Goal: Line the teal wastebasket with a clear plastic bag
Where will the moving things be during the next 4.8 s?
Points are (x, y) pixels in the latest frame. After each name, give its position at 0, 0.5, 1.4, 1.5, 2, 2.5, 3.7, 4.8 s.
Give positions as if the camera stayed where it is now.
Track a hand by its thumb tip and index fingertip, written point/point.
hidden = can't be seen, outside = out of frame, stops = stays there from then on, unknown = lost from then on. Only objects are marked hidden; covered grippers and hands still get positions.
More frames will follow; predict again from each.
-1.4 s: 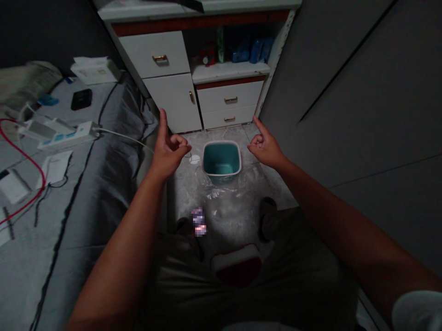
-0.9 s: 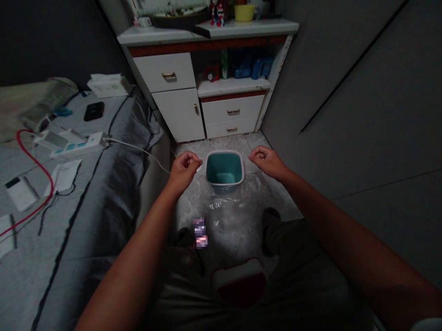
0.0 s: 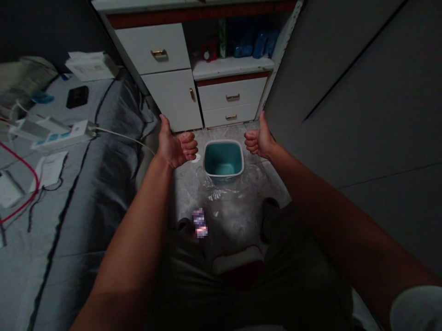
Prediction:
clear plastic bag: (229, 195) (229, 195) (229, 195) (229, 195) (229, 195) (229, 195) (217, 202) hidden
white wastebasket rim ring: (224, 158) (224, 158) (223, 158) (223, 158) (221, 142) (222, 125) (222, 159) (222, 159)
left hand: (163, 111)/(183, 141) (203, 164)/(201, 165) (202, 177)/(205, 177) (202, 177)/(204, 177) (202, 173)/(203, 175) (204, 169)/(195, 170) (197, 181)/(198, 180) unknown
right hand: (259, 110)/(251, 137) (232, 179)/(234, 181) unknown

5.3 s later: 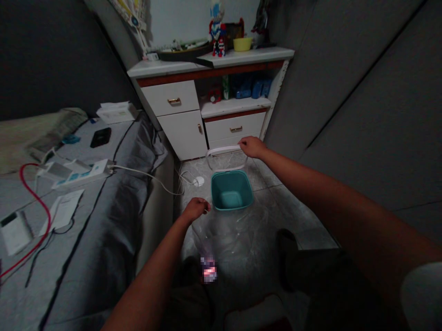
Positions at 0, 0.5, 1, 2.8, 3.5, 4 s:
clear plastic bag: (227, 234) (227, 232) (227, 233) (248, 195) (243, 199) (239, 194)
left hand: (208, 206)/(209, 209) (206, 206)/(209, 210) (206, 205)/(209, 209) (193, 258)/(191, 250) (197, 214)/(185, 182) (200, 218)/(187, 187)
right hand: (241, 145)/(238, 145) (241, 141)/(239, 139) (258, 161)/(259, 158) (340, 262)/(333, 260) (296, 197)/(294, 154) (284, 201)/(285, 162)

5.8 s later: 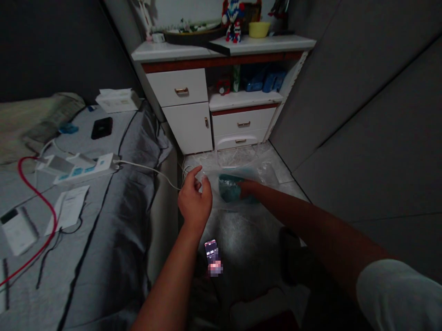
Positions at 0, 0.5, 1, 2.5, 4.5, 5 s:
clear plastic bag: (235, 184) (236, 177) (237, 184) (243, 190) (241, 184) (241, 185)
left hand: (204, 177)/(199, 168) (206, 192)/(212, 193) (208, 189)/(205, 182) (216, 209)/(216, 212) (216, 169)/(217, 170) (217, 168)/(216, 171)

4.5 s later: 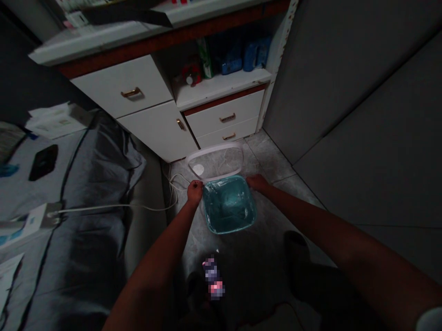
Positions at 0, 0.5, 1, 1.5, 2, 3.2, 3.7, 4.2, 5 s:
white wastebasket rim ring: (215, 162) (215, 162) (215, 162) (229, 191) (228, 203) stops
left hand: (201, 182)/(202, 184) (202, 181)/(202, 184) (195, 178)/(198, 179) (197, 191)/(198, 196) (208, 217)/(205, 200) (210, 223)/(204, 201) (211, 223)/(204, 200) (213, 222)/(206, 200) (224, 233)/(218, 236)
right hand: (247, 179)/(247, 187) (245, 177)/(248, 186) (251, 170)/(250, 171) (250, 178)/(246, 177) (254, 201)/(251, 192) unknown

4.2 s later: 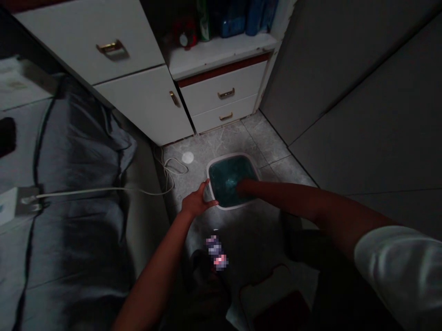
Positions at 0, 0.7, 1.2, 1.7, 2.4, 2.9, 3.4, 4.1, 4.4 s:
white wastebasket rim ring: (233, 180) (233, 180) (233, 180) (233, 180) (233, 180) (234, 181) (235, 177) (225, 136) (223, 134)
left hand: (217, 201)/(208, 181) (233, 209)/(228, 212) (232, 193)/(181, 134) (207, 183)/(181, 148) (229, 229)/(224, 226) (217, 233)/(217, 227) (216, 214)/(216, 204) (218, 219)/(218, 206) (217, 218)/(217, 207)
right hand: (238, 195)/(236, 194) (271, 207)/(269, 204) (288, 157)/(304, 105) unknown

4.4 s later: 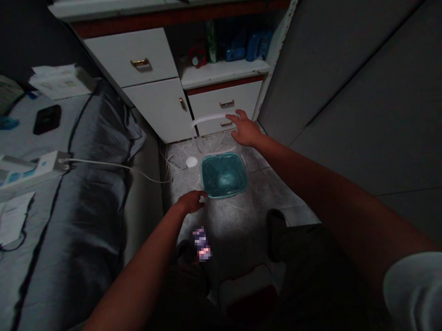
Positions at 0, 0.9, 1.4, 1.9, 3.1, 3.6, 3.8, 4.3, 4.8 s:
clear plastic bag: (224, 176) (223, 177) (222, 178) (222, 179) (243, 301) (230, 229) (229, 223) (227, 210) (230, 208)
left hand: (204, 205)/(205, 197) (194, 195)/(199, 182) unknown
right hand: (232, 133)/(226, 115) (253, 171)/(244, 173) unknown

